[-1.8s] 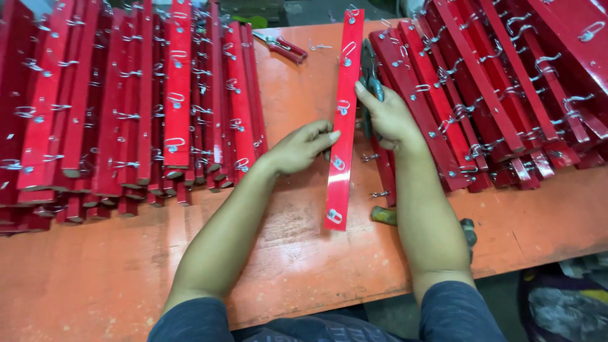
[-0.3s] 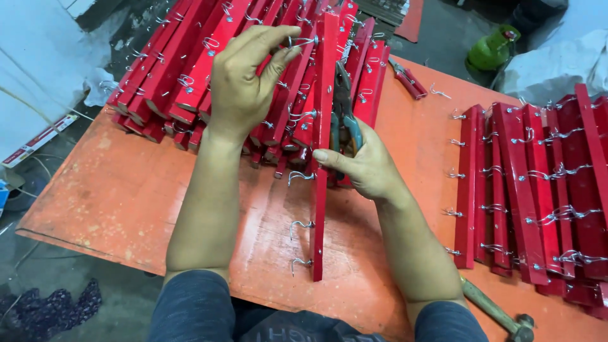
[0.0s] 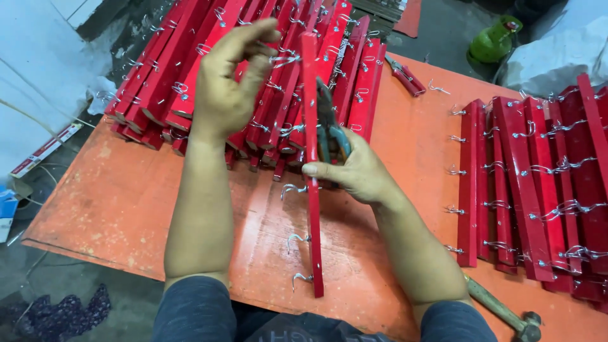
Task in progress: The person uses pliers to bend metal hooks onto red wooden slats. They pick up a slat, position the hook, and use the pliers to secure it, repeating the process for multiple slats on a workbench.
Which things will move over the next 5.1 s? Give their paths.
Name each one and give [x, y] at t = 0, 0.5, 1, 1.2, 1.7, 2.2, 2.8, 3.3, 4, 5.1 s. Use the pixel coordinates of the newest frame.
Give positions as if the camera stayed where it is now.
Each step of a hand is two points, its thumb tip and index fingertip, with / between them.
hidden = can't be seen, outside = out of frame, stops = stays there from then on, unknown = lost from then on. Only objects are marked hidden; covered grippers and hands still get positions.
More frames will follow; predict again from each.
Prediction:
red wooden slat with metal hooks: [313, 163] [292, 185] [284, 197] [284, 201] [291, 203] [296, 203] [298, 205] [297, 204] [299, 205] [342, 135]
pliers with teal and orange handles: [329, 128] [305, 148] [295, 156] [296, 158] [337, 129] [341, 123] [345, 121] [345, 119] [315, 159] [365, 112]
left hand: [267, 53]/[274, 22] [223, 34]/[286, 59] [232, 35]/[269, 82] [255, 49]/[267, 88] [269, 62]/[284, 93] [271, 57]/[295, 89] [284, 71]/[297, 93] [285, 76]/[297, 93] [285, 72]/[296, 92] [331, 104]/[328, 87]
right hand: [304, 168]/[314, 150] [285, 190]/[288, 163] [279, 203]/[282, 181] [278, 206]/[288, 187] [344, 140]/[344, 152] [351, 125]/[342, 137] [358, 122]/[348, 134] [349, 120]/[364, 138] [324, 138]/[321, 190] [335, 139]/[342, 115]

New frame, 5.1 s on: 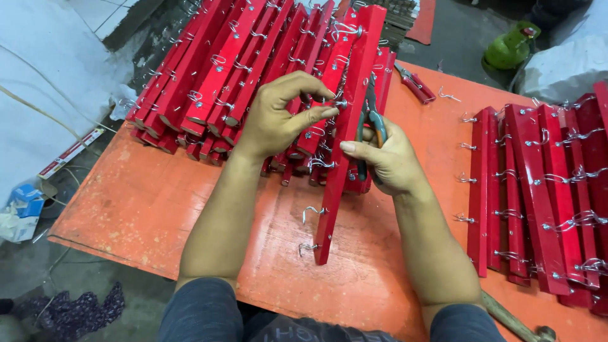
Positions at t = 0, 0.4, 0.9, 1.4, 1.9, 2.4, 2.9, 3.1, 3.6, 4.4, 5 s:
red wooden slat with metal hooks: [348, 141] [340, 143] [308, 163] [308, 173] [311, 177] [315, 181] [317, 182] [316, 179] [310, 172] [324, 135] [339, 126]
pliers with teal and orange handles: [371, 119] [363, 119] [329, 137] [329, 140] [370, 150] [364, 150] [366, 150] [364, 149] [333, 174] [344, 146] [359, 134]
left hand: [336, 111]/[333, 95] [288, 94]/[315, 58] [281, 72]/[311, 85] [312, 88]/[321, 75] [316, 97]/[328, 72] [326, 112]/[332, 74] [329, 115]/[334, 75] [328, 111]/[335, 73] [316, 96]/[325, 71] [263, 61]/[294, 37] [298, 85]/[346, 82]
right hand: [341, 145]/[348, 122] [335, 154]/[343, 130] [309, 171]/[312, 143] [308, 172]/[314, 147] [378, 153]/[361, 160] [369, 152]/[363, 165] [372, 150]/[364, 164] [364, 151]/[378, 168] [341, 154]/[334, 200] [325, 177]/[338, 164] [330, 157]/[340, 151]

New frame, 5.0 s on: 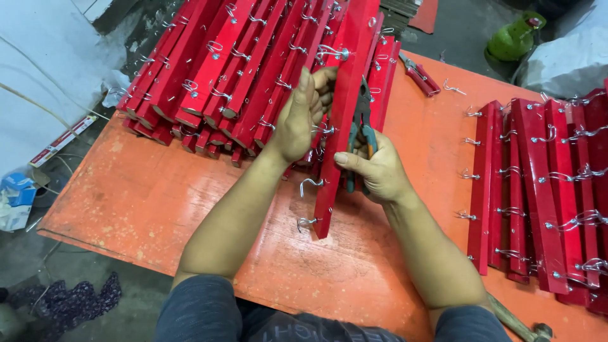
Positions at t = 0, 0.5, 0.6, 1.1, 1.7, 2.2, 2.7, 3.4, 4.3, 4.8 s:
red wooden slat with metal hooks: [343, 119] [335, 119] [333, 119] [331, 121] [324, 119] [325, 120] [323, 120] [331, 115] [316, 107] [408, 97]
pliers with teal and orange handles: [363, 128] [354, 135] [352, 136] [349, 137] [377, 159] [371, 161] [365, 171] [350, 183] [386, 128] [479, 106]
left hand: [301, 76]/[352, 72] [314, 101]/[346, 81] [311, 101]/[345, 81] [350, 116]/[346, 64] [343, 126]/[347, 84] [345, 138]/[350, 88] [340, 129]/[343, 87] [332, 97]/[343, 79] [277, 60]/[294, 69] [343, 85]/[339, 95]
right hand: [333, 151]/[342, 146] [328, 162]/[337, 152] [325, 162]/[333, 150] [322, 161]/[331, 152] [377, 168]/[367, 173] [375, 165]/[365, 174] [364, 154]/[373, 195] [344, 179]/[335, 199] [374, 128]/[365, 133] [440, 119]/[447, 107]

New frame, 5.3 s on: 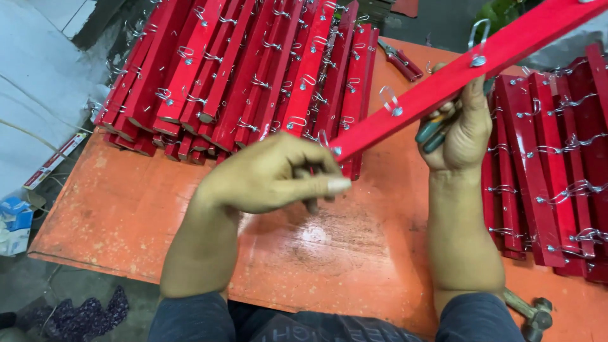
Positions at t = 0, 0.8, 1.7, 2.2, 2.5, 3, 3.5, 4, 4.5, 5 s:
red wooden slat with metal hooks: [470, 66] [340, 132] [337, 131] [319, 135] [300, 135] [286, 138] [273, 144] [278, 146] [267, 146] [266, 150]
pliers with teal and orange handles: [451, 112] [373, 114] [369, 113] [353, 103] [330, 99] [313, 101] [349, 137] [339, 135] [315, 152] [302, 165]
left hand: [340, 188]/[344, 189] [326, 107]/[329, 115] [322, 103]/[325, 111] [297, 85]/[319, 77] [290, 109]/[304, 90] [292, 126]/[290, 87] [291, 134]/[274, 95] [297, 139]/[287, 99] [283, 130]/[266, 95] [280, 125]/[269, 94]
right hand: [476, 76]/[452, 79] [347, 132]/[350, 141] [327, 141]/[342, 132] [306, 139]/[319, 107] [294, 137]/[304, 103] [279, 146]/[288, 105] [355, 144]/[344, 147] [342, 146]/[349, 157] [310, 133]/[323, 174] [293, 158]/[292, 175]

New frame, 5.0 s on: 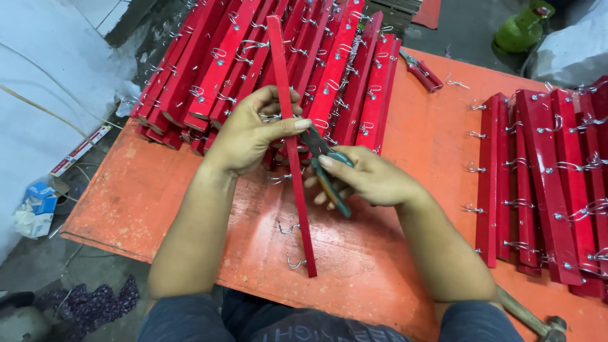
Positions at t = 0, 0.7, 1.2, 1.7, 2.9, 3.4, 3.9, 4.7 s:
red wooden slat with metal hooks: [292, 147] [323, 131] [306, 138] [298, 147] [287, 160] [289, 159] [285, 169] [277, 179]
pliers with teal and orange handles: [325, 163] [342, 139] [331, 145] [324, 146] [331, 79] [329, 63] [325, 80] [293, 129]
left hand: [307, 124]/[298, 94] [282, 61]/[289, 53] outside/[293, 6] [250, 16]/[284, 18] [270, 81]/[264, 47] [276, 80]/[271, 46] [275, 87]/[268, 58] [275, 87]/[274, 60]
right hand: [317, 156]/[314, 173] [322, 173]/[321, 151] [310, 179]/[323, 161] [303, 185]/[322, 171] [335, 89]/[331, 92] [326, 72]/[346, 89] [300, 59]/[349, 100] [288, 116]/[296, 147]

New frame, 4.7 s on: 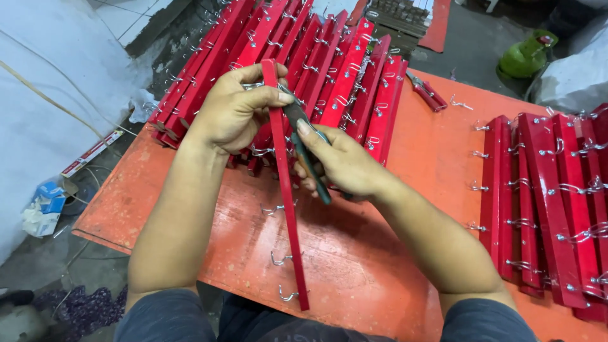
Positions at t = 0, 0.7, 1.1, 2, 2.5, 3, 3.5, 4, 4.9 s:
red wooden slat with metal hooks: [285, 185] [291, 149] [313, 142] [329, 75] [316, 86] stops
pliers with teal and orange handles: [304, 138] [335, 164] [393, 137] [379, 119] [356, 132] [354, 132] [363, 132] [362, 132] [538, 225]
left hand: [288, 99]/[288, 74] [249, 64]/[245, 31] [260, 121]/[267, 111] [317, 127]/[301, 126] [296, 111]/[285, 107] [300, 103]/[281, 100] [294, 105]/[279, 91] [315, 111]/[310, 97] [458, 183]/[458, 177]
right hand: [300, 126]/[306, 156] [320, 210]/[331, 182] [388, 170]/[392, 155] [362, 134]/[366, 117] [341, 142]/[340, 137] [345, 142]/[340, 136] [352, 143]/[352, 138] [355, 146]/[352, 133] [514, 235]/[521, 220]

